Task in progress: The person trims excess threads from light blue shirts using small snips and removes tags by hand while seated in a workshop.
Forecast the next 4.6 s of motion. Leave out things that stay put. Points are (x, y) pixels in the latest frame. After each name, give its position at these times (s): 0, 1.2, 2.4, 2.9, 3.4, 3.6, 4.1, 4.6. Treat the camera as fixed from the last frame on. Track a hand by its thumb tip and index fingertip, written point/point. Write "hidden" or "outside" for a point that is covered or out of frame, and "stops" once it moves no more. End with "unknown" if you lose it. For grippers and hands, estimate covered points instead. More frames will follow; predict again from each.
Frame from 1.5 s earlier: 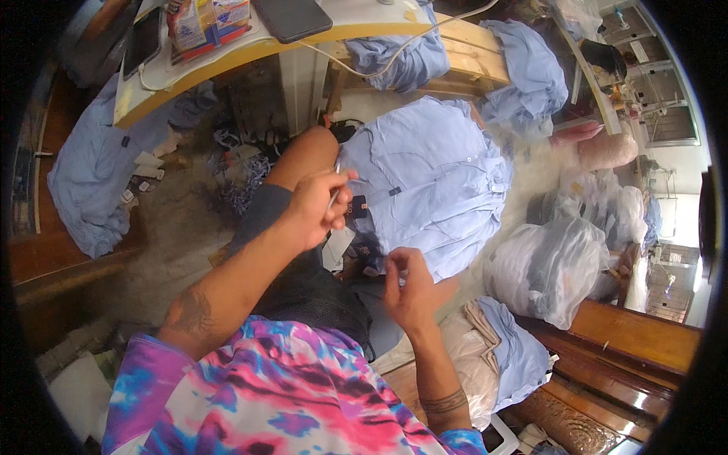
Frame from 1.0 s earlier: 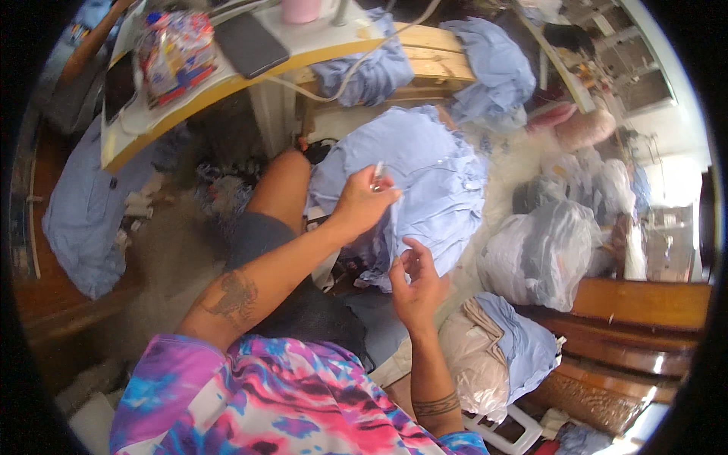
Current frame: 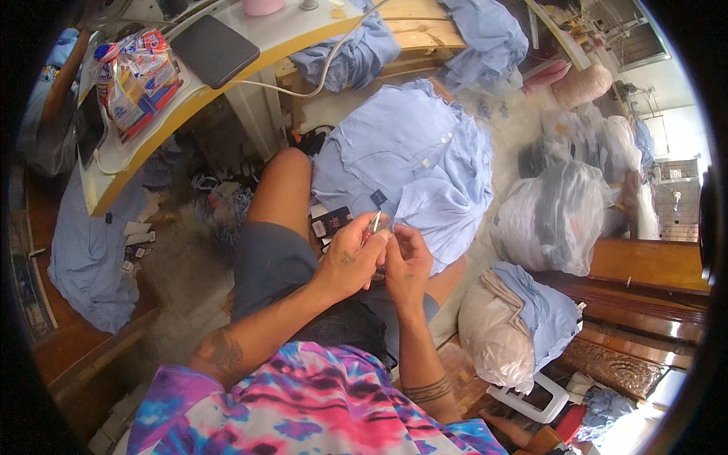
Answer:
left hand: (385, 235)/(388, 225) (387, 230)/(393, 220) (380, 228)/(385, 229) (370, 217)/(377, 230) (373, 223)/(381, 239) (374, 222)/(379, 237) (366, 216)/(373, 226) (365, 207)/(375, 218)
right hand: (389, 235)/(391, 231) (385, 244)/(386, 235) (393, 228)/(394, 244) (393, 230)/(393, 243) (401, 236)/(397, 241) (401, 231)/(395, 238) (395, 237)/(392, 248) (391, 255)/(388, 262)

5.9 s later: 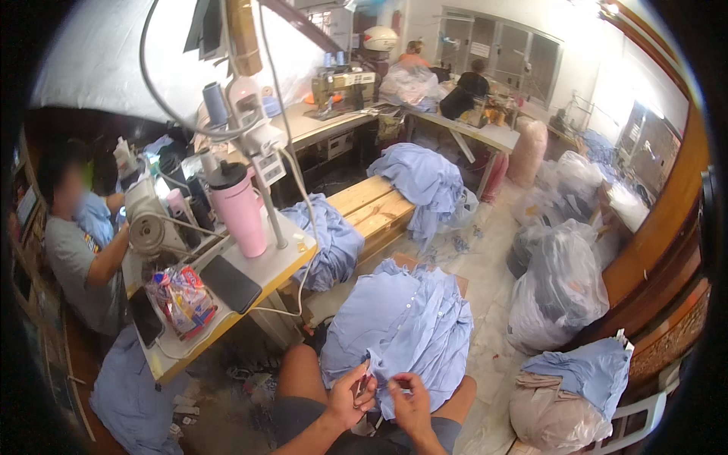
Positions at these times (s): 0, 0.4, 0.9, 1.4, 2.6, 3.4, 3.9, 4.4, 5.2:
small red-handled thread snips: (363, 381) (361, 380) (360, 365) (363, 366) (363, 366) (350, 358) (375, 353) (370, 374) (374, 377)
left hand: (358, 370)/(370, 373) (358, 367)/(368, 373) (367, 366)/(373, 369) (369, 369)/(374, 368) (366, 375)/(367, 365) (358, 359)/(360, 363) (381, 359)/(383, 364) (373, 382)/(379, 366) (376, 386)/(376, 376)
right hand: (392, 385)/(403, 369) (375, 385)/(379, 365) (380, 372)/(376, 360) (379, 377)/(375, 368) (376, 379)/(375, 361) (370, 370)/(366, 354) (392, 372)/(393, 356) (393, 364)/(383, 366) (394, 371)/(389, 364)

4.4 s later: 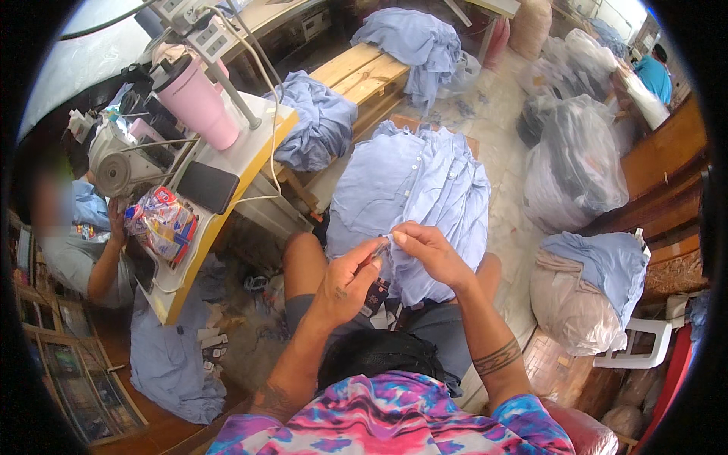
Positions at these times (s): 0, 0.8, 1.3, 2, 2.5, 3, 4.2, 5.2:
small red-handled thread snips: (373, 255) (379, 257) (378, 254) (379, 255) (372, 251) (342, 238) (321, 233) (339, 265)
light blue shirt: (423, 207) (408, 206) (403, 205) (405, 205) (405, 212) (415, 220) (402, 221) (408, 228)
left hand: (378, 264)/(383, 243) (382, 269)/(382, 256) (382, 264)/(378, 250) (383, 261)/(381, 249) (365, 247)/(381, 247) (358, 238)/(359, 242) (317, 224)/(329, 227) (355, 262)/(355, 258)
right hand: (398, 239)/(388, 242) (402, 247)/(395, 239) (402, 246)/(394, 238) (400, 248)/(394, 240) (390, 258)/(386, 254) (414, 149)/(410, 151) (437, 128)/(439, 138) (436, 248)/(452, 239)

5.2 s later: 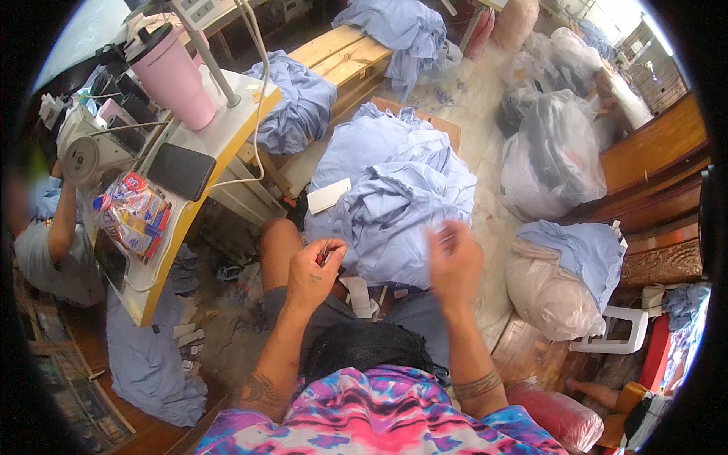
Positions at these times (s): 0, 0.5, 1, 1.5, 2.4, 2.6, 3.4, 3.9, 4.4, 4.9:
small red-handled thread snips: (325, 253) (356, 245) (371, 270) (368, 273) (380, 275) (372, 274) (362, 265) (363, 267) (362, 268) (371, 271)
light blue shirt: (398, 214) (404, 213) (420, 214) stops
left hand: (343, 250)/(342, 245) (379, 250)/(379, 248) (402, 274)/(406, 261) (404, 274)/(408, 265) (406, 265)/(407, 257) (401, 267)/(403, 259) (396, 265)/(399, 260) (392, 266)/(395, 262) (397, 267)/(397, 260) (401, 272)/(399, 270)
right hand: (428, 235)/(443, 226) (390, 254)/(397, 241) (426, 252)/(413, 252) (425, 248)/(413, 250) (423, 265)/(417, 257) (423, 264)/(416, 258) (414, 265)/(406, 261) (412, 267)/(408, 265) (411, 271)/(410, 268) (411, 272)/(409, 272)

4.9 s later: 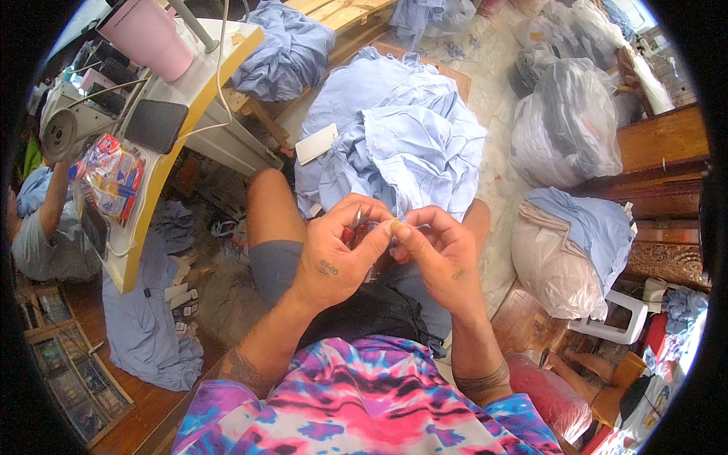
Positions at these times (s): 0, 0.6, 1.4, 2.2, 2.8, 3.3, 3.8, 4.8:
small red-handled thread snips: (354, 226) (341, 217) (364, 217) (361, 218) (334, 206) (328, 201) (358, 217) (345, 205)
light blue shirt: (412, 159) (401, 158) (389, 150) (389, 151) (391, 152) (389, 151) (391, 151) (383, 149)
left hand: (389, 228)/(388, 226) (376, 228)/(377, 229) (366, 228)/(381, 218) (363, 228)/(374, 221) (359, 205)/(359, 209) (353, 203)/(356, 214) (344, 225)/(363, 229) (338, 214)/(360, 226)
right hand: (401, 230)/(400, 229) (408, 232)/(400, 234) (401, 195)/(382, 190) (385, 199)/(371, 206) (383, 213)/(375, 221) (391, 216)/(392, 215) (380, 198)/(373, 201) (367, 195)/(360, 197)

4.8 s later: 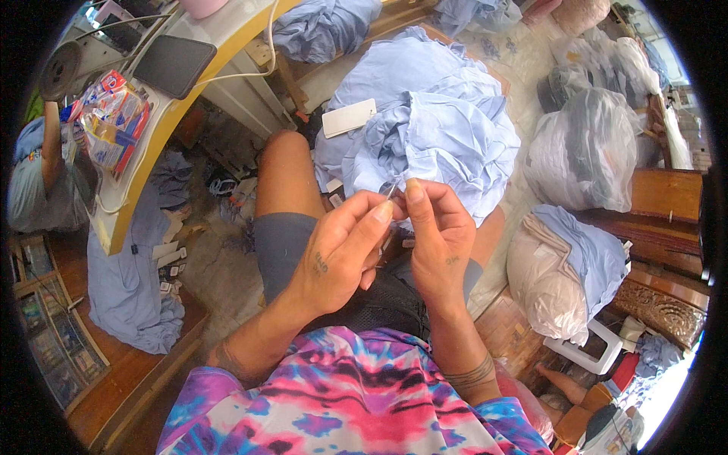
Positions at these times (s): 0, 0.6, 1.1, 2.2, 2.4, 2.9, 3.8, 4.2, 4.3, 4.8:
small red-handled thread snips: (389, 196) (387, 197) (393, 197) (381, 206) (362, 223) (335, 191) (378, 178) (384, 195) (392, 194) (367, 214)
light blue shirt: (441, 143) (440, 143) (444, 143) (443, 145) (442, 145) (442, 145) (461, 157) (467, 166) (468, 166) (454, 160)
left hand: (382, 206)/(399, 220) (384, 209)/(386, 218) (377, 202)/(390, 224) (369, 203)/(380, 228) (353, 191)/(383, 226) (357, 188)/(368, 191) (414, 192)/(414, 195) (421, 203)/(416, 207) (424, 210)/(416, 210) (405, 224)/(397, 216)
right hand: (415, 189)/(404, 188) (413, 194)/(404, 193) (416, 193)/(412, 192) (403, 197)/(399, 196) (402, 198)/(401, 198) (406, 204)/(402, 204) (474, 219)/(464, 217) (466, 229)/(456, 227) (460, 231)/(451, 229) (452, 220)/(441, 218)

